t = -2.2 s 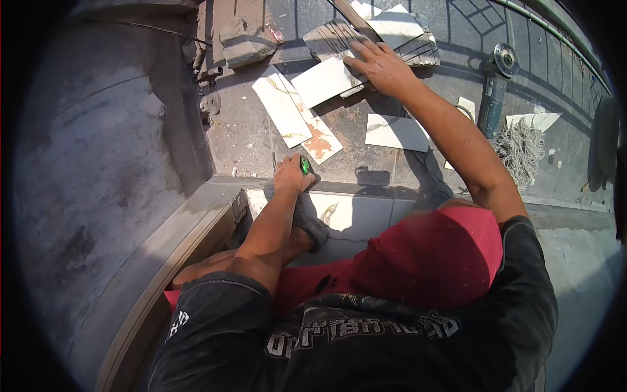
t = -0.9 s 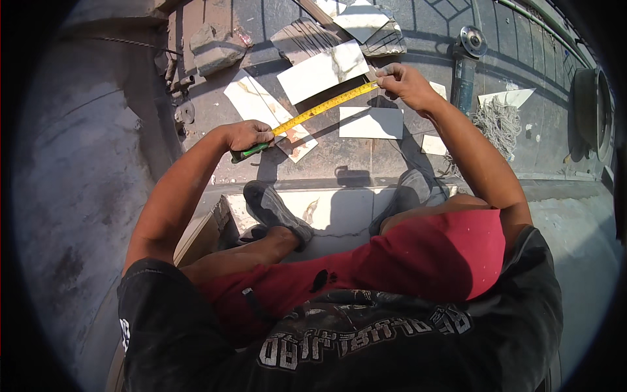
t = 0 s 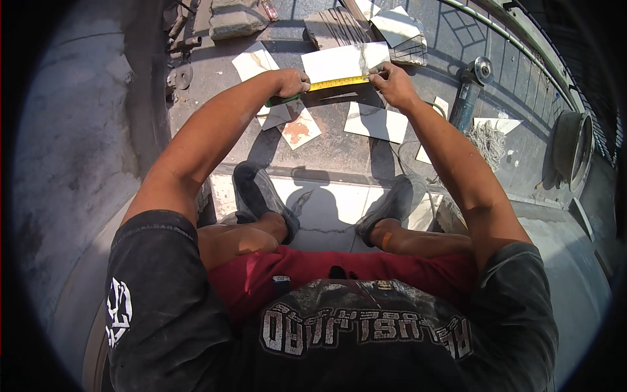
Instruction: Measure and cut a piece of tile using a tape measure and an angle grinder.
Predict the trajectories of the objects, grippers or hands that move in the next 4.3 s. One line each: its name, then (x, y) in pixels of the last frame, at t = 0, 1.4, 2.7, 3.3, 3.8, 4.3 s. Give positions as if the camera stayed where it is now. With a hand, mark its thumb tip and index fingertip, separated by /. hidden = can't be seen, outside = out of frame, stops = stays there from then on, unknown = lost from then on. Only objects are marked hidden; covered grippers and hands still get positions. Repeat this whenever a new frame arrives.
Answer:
right hand: (369, 77)/(371, 75) (380, 79)/(385, 71) stops

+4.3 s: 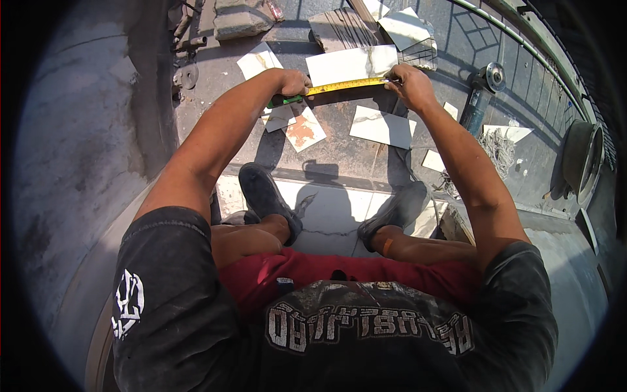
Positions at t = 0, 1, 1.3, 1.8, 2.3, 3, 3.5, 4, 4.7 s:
green tape measure with yellow blade: (286, 100) (286, 99) (287, 100) (284, 96) (286, 99) (284, 99) (276, 76) (279, 69) (283, 69)
thin dark marker pen: (393, 81) (394, 80) (395, 81) (395, 79) (394, 81) (394, 77) (395, 50) stops
left hand: (307, 93)/(310, 98) (307, 93)/(311, 97) (308, 92)/(311, 97) (306, 92)/(310, 97) (306, 94)/(311, 98) (307, 92)/(311, 96) (302, 71)/(305, 77) (298, 65)/(299, 71) (301, 64)/(304, 70)
right hand: (387, 85)/(393, 76) (386, 85)/(392, 76) (387, 85)/(393, 77) (385, 84)/(393, 75) (386, 87)/(394, 79) (386, 81)/(395, 75) (386, 58)/(391, 49) (381, 56)/(385, 48) (382, 57)/(386, 49)

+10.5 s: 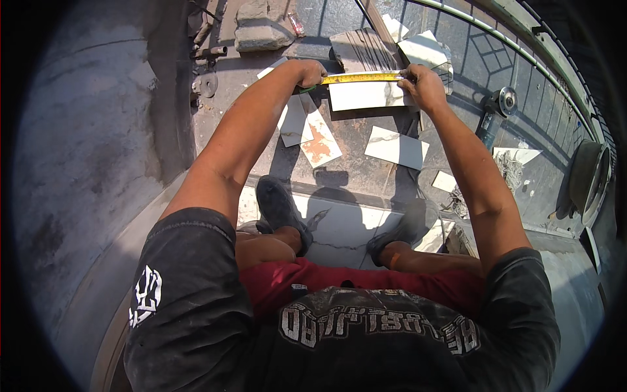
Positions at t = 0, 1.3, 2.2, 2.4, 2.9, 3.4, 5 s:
green tape measure with yellow blade: (306, 88) (216, 161) (247, 150) stops
long white marble-pattern tile: (369, 93) (369, 93) (369, 93) (369, 93) (380, 86) (376, 71) (377, 62)
white angled tile offcut: (423, 48) (423, 48) (445, 57) (469, 91) (460, 105) stops
brownish grooved stone block: (362, 52) (362, 52) (362, 52) (362, 52) (362, 52) (359, 49) (363, 34)
thin dark marker pen: (408, 77) (474, 180) hidden hidden hidden hidden hidden
left hand: (321, 82)/(321, 84) (234, 142)/(227, 131) (289, 126)/(287, 95) (346, 118)/(357, 77) (363, 110)/(377, 71) (368, 111)/(371, 61) (358, 81)/(370, 46)
right hand: (400, 82)/(406, 74) (469, 184)/(474, 178) (427, 60)/(457, 52) (451, 80)/(478, 90) (416, 57)/(442, 45) (432, 82)/(438, 88) (419, 81)/(449, 82)

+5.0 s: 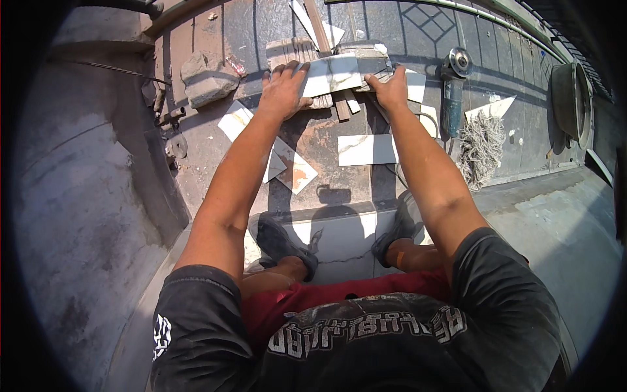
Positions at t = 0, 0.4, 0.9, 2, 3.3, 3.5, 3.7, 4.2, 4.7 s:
blue angle grinder: (454, 91) (454, 91) (456, 88) (472, 118) (459, 150) (459, 146) (448, 143) (372, 111) (330, 86)
left hand: (307, 100)/(306, 64) (310, 100)/(320, 72) (314, 98)/(325, 73) (462, 166)/(448, 136) (427, 177)/(425, 132) (415, 193)/(425, 152) (407, 191)/(418, 161) (294, 102)/(293, 67) (287, 100)/(285, 72)
right hand: (365, 78)/(395, 68) (354, 78)/(366, 61) (443, 101)/(468, 104) (503, 140)/(485, 129) (432, 132)/(417, 124) (419, 134)/(428, 124) (410, 135)/(419, 119) (345, 121)/(375, 105) (296, 108)/(333, 90)

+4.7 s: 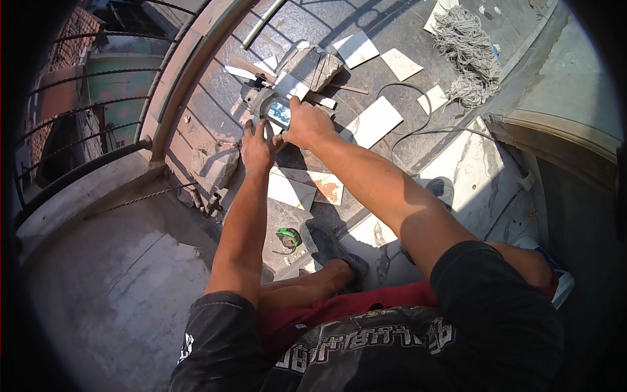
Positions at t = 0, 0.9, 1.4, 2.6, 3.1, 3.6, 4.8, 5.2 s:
right hand: (281, 141)/(299, 106) (289, 130)/(301, 103) stops

